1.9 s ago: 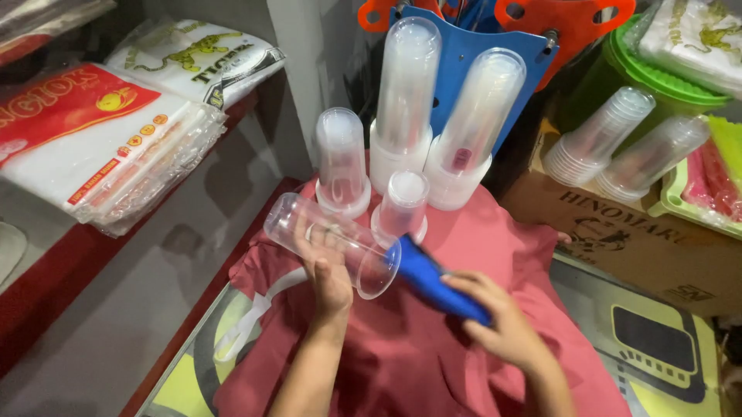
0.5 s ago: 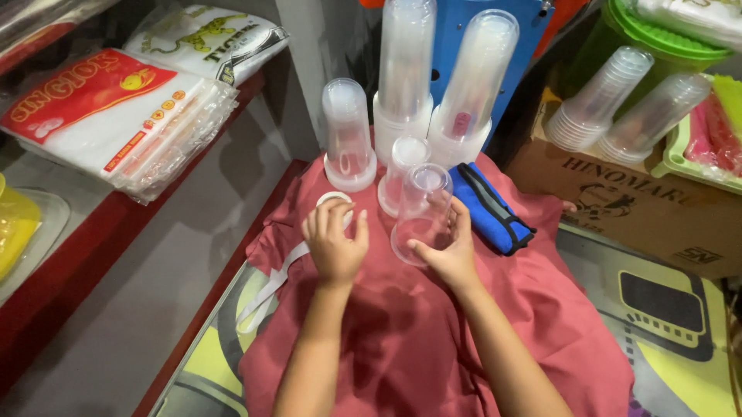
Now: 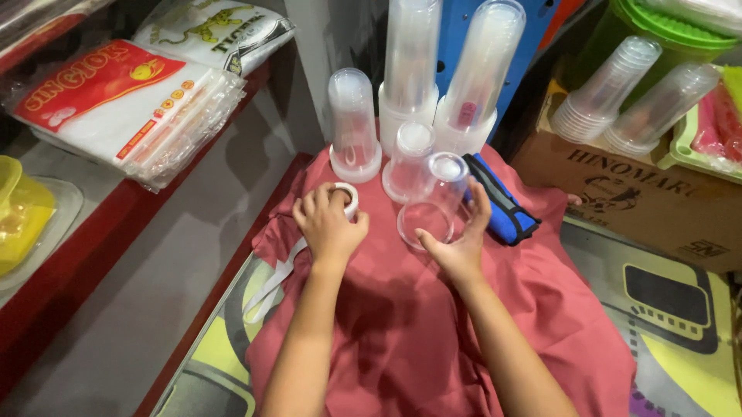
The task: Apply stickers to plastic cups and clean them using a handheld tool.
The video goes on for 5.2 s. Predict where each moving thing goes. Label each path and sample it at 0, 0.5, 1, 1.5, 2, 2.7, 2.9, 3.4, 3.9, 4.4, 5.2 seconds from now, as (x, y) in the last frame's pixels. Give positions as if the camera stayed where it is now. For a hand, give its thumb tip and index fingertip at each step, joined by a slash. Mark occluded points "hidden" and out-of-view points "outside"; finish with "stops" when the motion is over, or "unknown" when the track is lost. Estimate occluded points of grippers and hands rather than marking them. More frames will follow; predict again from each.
round pink sticker: hidden hidden (353, 189) (358, 196) (357, 197) (353, 198) (354, 201) (356, 201) (358, 202) (354, 186) (461, 147)
left hand: (355, 214)/(346, 206) (355, 212)/(350, 206) (352, 207)/(350, 201) (355, 206)/(354, 196) (354, 208)/(353, 199) (348, 209)/(349, 202) (349, 210)/(349, 204) (348, 210)/(348, 204) (350, 210)/(349, 199) (351, 217)/(355, 204) (347, 223)/(319, 192)
right hand: (416, 232)/(482, 185) (416, 241)/(456, 223) (358, 215)/(360, 187) (355, 206)/(360, 183) (353, 206)/(356, 185) (353, 204)/(352, 191) (352, 208)/(354, 192) (359, 200)/(355, 189) (359, 205)/(358, 189) (355, 211)/(358, 178) (405, 210)/(430, 166)

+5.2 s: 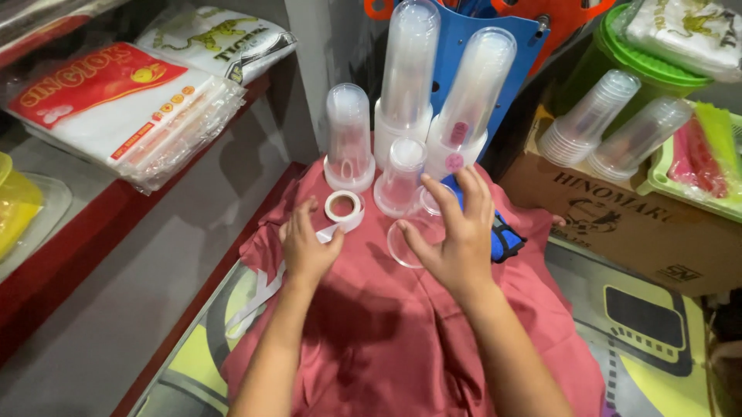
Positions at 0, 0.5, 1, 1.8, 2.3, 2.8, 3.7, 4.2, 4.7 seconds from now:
clear plastic cup: (420, 227) (420, 227) (433, 228) (463, 227) (443, 217) (406, 172) (428, 192) (432, 199) (435, 204)
white sticker roll: (342, 207) (342, 207) (348, 206) (356, 219) stops
round pink sticker: (454, 162) (454, 171) (459, 173) (484, 157) (513, 184) (488, 195) (453, 216) (456, 225) (458, 230)
left hand: (340, 231)/(314, 200) (313, 235)/(295, 188) (362, 245)/(360, 216) (441, 291)/(433, 211) (439, 293)/(405, 195) (388, 192)/(376, 139) (425, 232)/(389, 162) (435, 242)/(390, 164) (437, 250)/(389, 171)
right hand: (399, 220)/(424, 178) (414, 227)/(429, 184) (420, 230)/(436, 187) (458, 223)/(507, 149) (501, 227)/(536, 188) (501, 219)/(534, 183) (461, 222)/(486, 214) (463, 230)/(487, 228) (463, 234)/(483, 235)

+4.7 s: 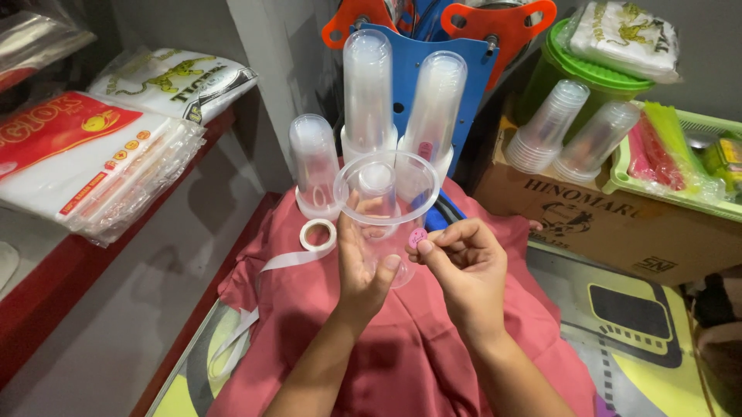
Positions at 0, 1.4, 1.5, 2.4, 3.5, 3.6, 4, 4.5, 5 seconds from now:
clear plastic cup: (388, 217) (394, 234) (391, 236) (451, 224) (474, 92) (477, 76) (462, 95) (457, 110) (454, 118)
white sticker roll: (318, 235) (318, 235) (318, 235) (318, 235) (335, 250) stops
round pink sticker: (417, 239) (412, 244) (404, 244) hidden hidden (459, 110) (449, 139) (444, 153) (441, 162)
left hand: (399, 259)/(350, 190) (389, 261)/(359, 202) (384, 258)/(360, 201) (328, 245)/(315, 212) (342, 244)/(324, 230) stops
right hand: (422, 241)/(441, 240) (416, 253)/(437, 248) (411, 261)/(432, 246) (461, 268)/(492, 220) unknown

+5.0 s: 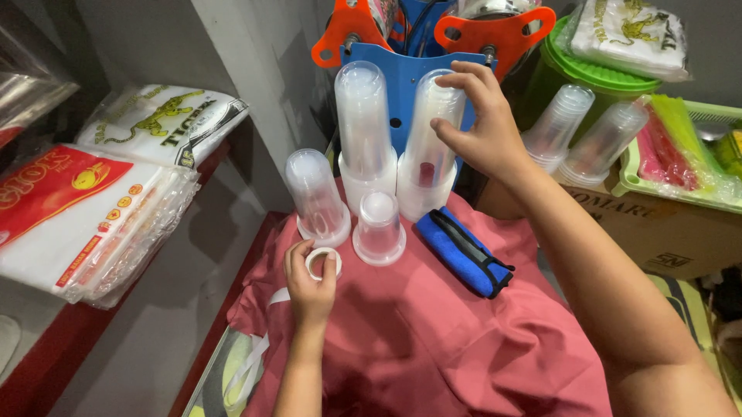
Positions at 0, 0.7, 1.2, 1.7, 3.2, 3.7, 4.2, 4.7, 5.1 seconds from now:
clear plastic cup: (315, 193) (315, 193) (315, 193) (315, 193) (307, 206) (266, 166) (369, 200) (385, 290) (398, 307)
left hand: (329, 255)/(314, 243) (329, 256)/(314, 243) (328, 255)/(313, 243) (331, 258)/(307, 246) (340, 254)/(310, 211) (336, 250)/(310, 212) (333, 249)/(296, 203) (347, 286)/(325, 267) (367, 312)/(359, 267)
right hand: (436, 123)/(437, 85) (440, 125)/(439, 88) (442, 129)/(473, 81) (293, 201)/(282, 160) (312, 193)/(295, 163) (300, 144)/(265, 97) (439, 211)/(455, 166) (447, 260)/(425, 239) (448, 263)/(431, 236)

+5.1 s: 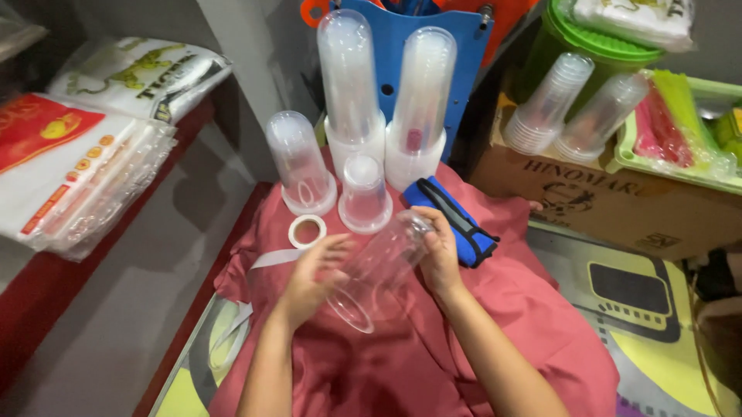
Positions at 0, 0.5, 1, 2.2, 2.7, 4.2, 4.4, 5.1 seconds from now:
clear plastic cup: (379, 270) (384, 246) (403, 243) (388, 258) (386, 256) (357, 263) (361, 277) (370, 277)
blue folded cloth with black trim: (454, 221) (434, 205) (464, 219) (421, 237) (424, 233) (391, 248) (397, 248) (402, 248)
left hand: (351, 277)/(346, 234) (393, 292)/(362, 222) (405, 284)/(375, 228) (404, 293)/(366, 231) (400, 286)/(372, 229) (356, 292)/(339, 233) (369, 312)/(344, 245) (381, 299)/(356, 245)
right hand: (434, 232)/(419, 207) (437, 207)/(436, 187) (475, 204)/(480, 172) (425, 264)/(434, 222) (437, 253)/(431, 216) (401, 281)/(399, 247) (408, 273)/(402, 234) (409, 276)/(413, 236)

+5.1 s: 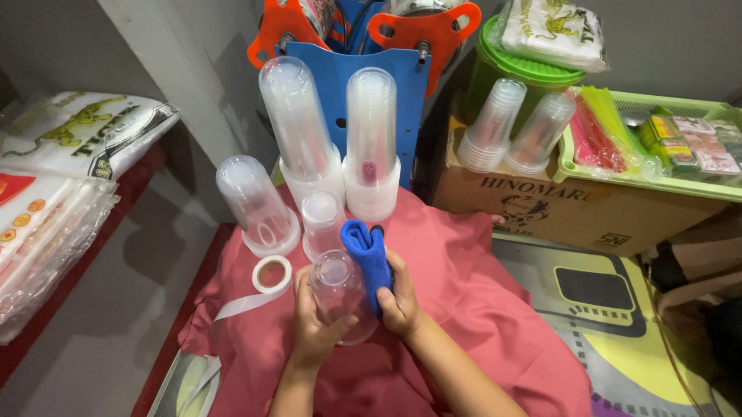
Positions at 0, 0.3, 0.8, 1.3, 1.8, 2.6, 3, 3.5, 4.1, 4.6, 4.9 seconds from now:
left hand: (355, 315)/(327, 266) (341, 310)/(316, 266) (354, 310)/(317, 271) (358, 320)/(314, 271) (341, 310)/(311, 269) (354, 315)/(319, 270) (354, 314)/(316, 263) (363, 311)/(325, 266) (372, 323)/(327, 274) (348, 307)/(322, 274) (372, 316)/(327, 265)
right hand: (382, 290)/(381, 251) (383, 298)/(382, 256) (389, 289)/(374, 252) (385, 284)/(370, 250) (391, 290)/(385, 254) (391, 292)/(385, 255) (391, 291)/(390, 253) (388, 290)/(388, 252) (393, 284)/(376, 251) (393, 277)/(389, 248) (390, 288)/(382, 251)

